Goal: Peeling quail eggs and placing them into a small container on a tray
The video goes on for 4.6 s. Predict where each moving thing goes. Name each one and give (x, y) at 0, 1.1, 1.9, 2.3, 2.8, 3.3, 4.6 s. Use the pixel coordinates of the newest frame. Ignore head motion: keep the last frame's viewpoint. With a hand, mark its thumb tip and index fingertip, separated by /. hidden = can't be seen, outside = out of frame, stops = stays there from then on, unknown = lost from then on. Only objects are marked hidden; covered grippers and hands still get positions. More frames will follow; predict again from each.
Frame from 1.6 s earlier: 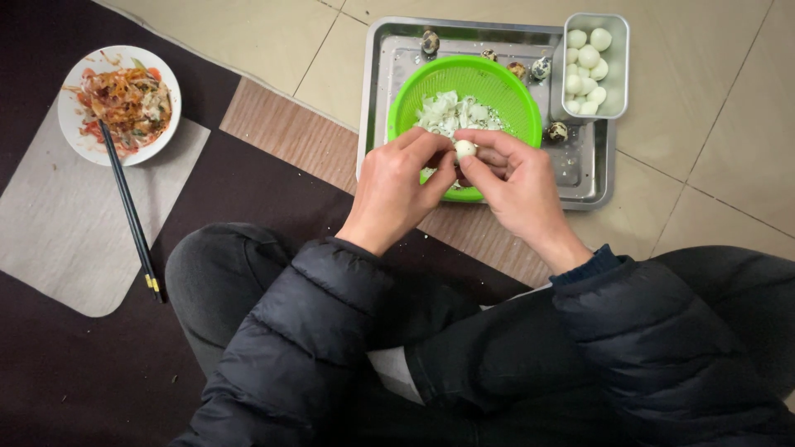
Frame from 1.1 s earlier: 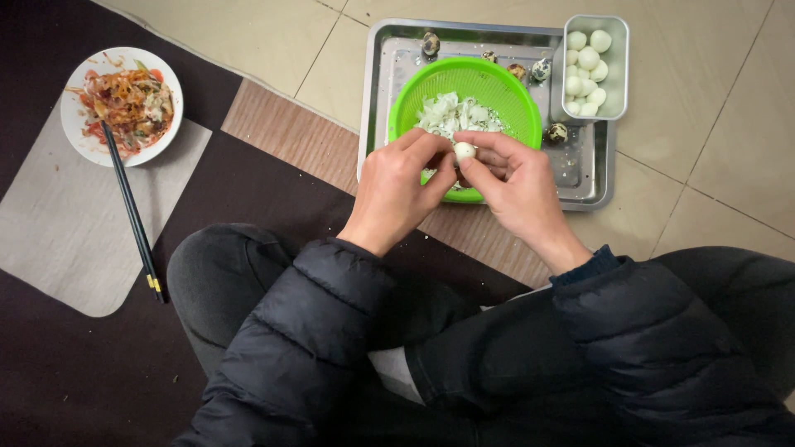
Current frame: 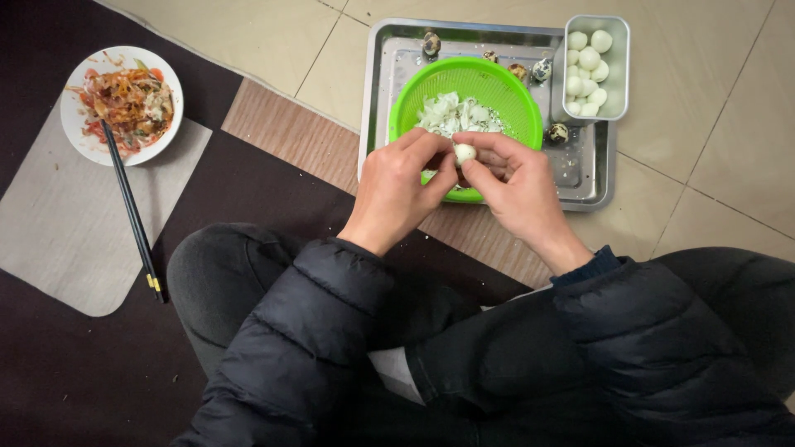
right hand: (461, 166)/(455, 136) (461, 161)/(455, 133) (480, 150)/(468, 129) (472, 155)/(464, 134) (470, 156)/(467, 133) (477, 158)/(468, 132) (468, 163)/(465, 138)

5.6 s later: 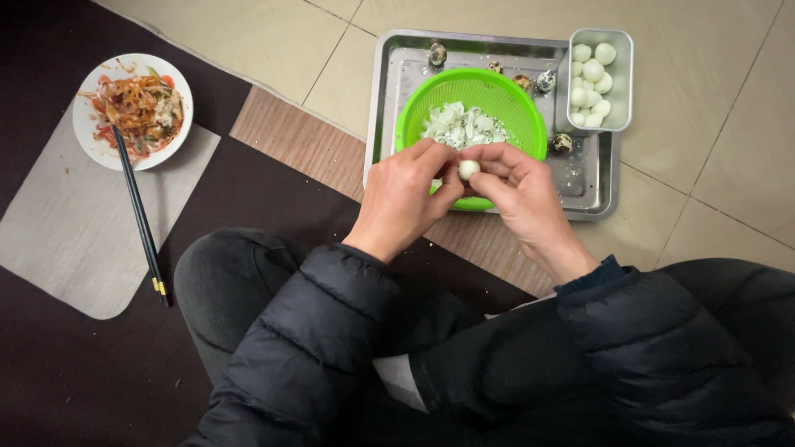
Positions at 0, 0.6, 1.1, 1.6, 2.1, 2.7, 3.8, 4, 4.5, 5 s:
right hand: (466, 179)/(460, 151) (468, 179)/(464, 149) (473, 169)/(468, 147) (478, 164)/(472, 144) stops

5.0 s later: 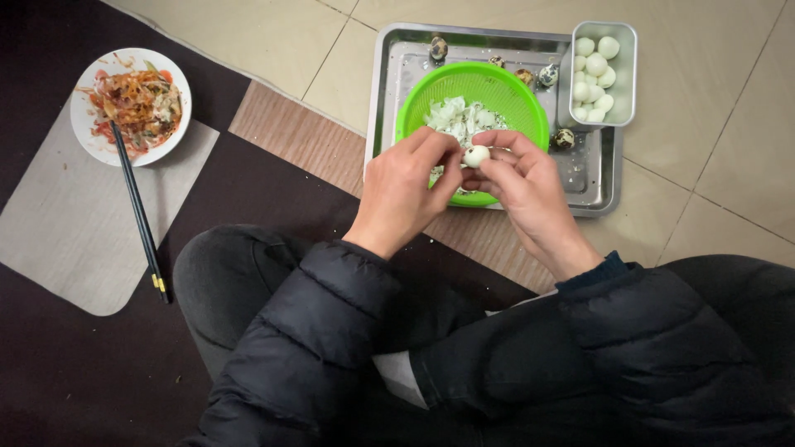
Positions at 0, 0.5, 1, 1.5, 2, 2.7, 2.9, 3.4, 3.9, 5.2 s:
partly peeled quail egg: (477, 156) (479, 155) (474, 157) (475, 156) (472, 159) (475, 153) (478, 148) (498, 141) (481, 148) (474, 157)
left hand: (455, 158)/(454, 158) (450, 156)/(452, 150) (457, 164)/(455, 164) (456, 161)/(458, 160) (452, 157)/(454, 156) (452, 150)/(462, 132) (474, 161)/(488, 123) (454, 153)/(441, 161) (458, 152)/(459, 149) (451, 157)/(456, 156)
right hand: (480, 162)/(475, 138) (480, 164)/(475, 137) (467, 167)/(471, 140) (468, 163)/(472, 138) (472, 164)/(469, 140) (475, 158)/(475, 135) (488, 152)/(482, 134) (504, 145)/(502, 122) (483, 154)/(486, 130) (469, 164)/(475, 137)

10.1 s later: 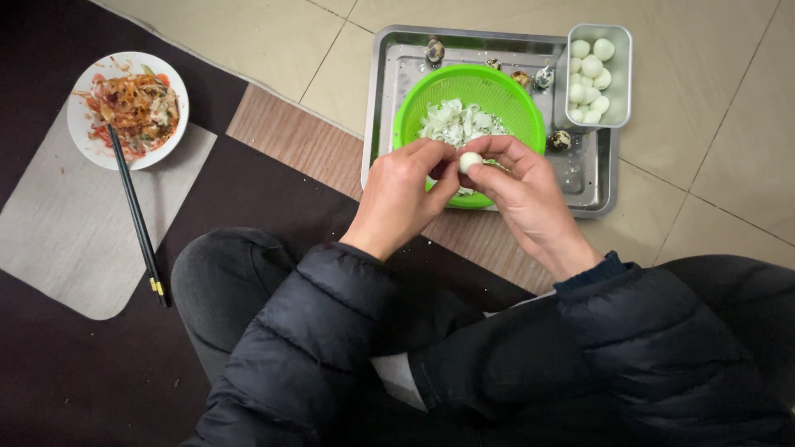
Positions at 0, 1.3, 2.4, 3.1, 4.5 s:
left hand: (455, 169)/(454, 165) (454, 166)/(452, 165) (467, 169)/(461, 163) (461, 179)/(470, 139) (473, 178)/(464, 152)
right hand: (465, 171)/(468, 144) (465, 174)/(465, 143) (471, 173)/(469, 140) (471, 164)/(474, 136) (477, 151)/(479, 152)

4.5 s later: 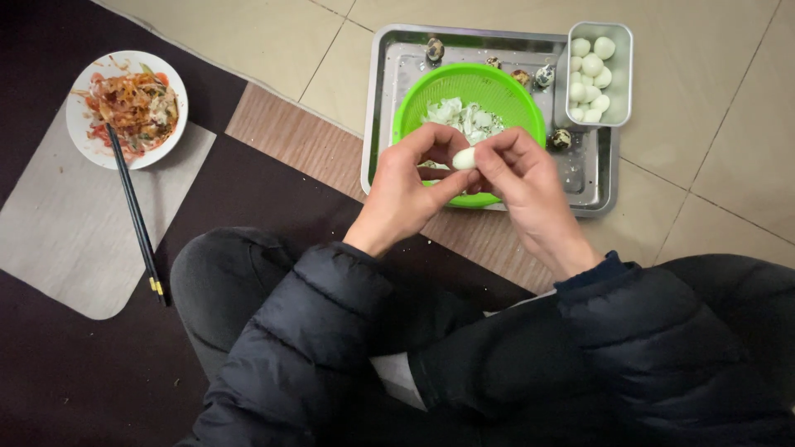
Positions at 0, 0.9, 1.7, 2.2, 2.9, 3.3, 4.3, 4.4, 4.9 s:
right hand: (478, 149)/(480, 150) (473, 159)/(474, 155) (471, 159)/(482, 140) (468, 163)/(474, 156) (479, 161)/(478, 162) (480, 167)/(479, 165) (481, 166)/(478, 167) (485, 165)/(480, 165) (493, 154)/(479, 140)

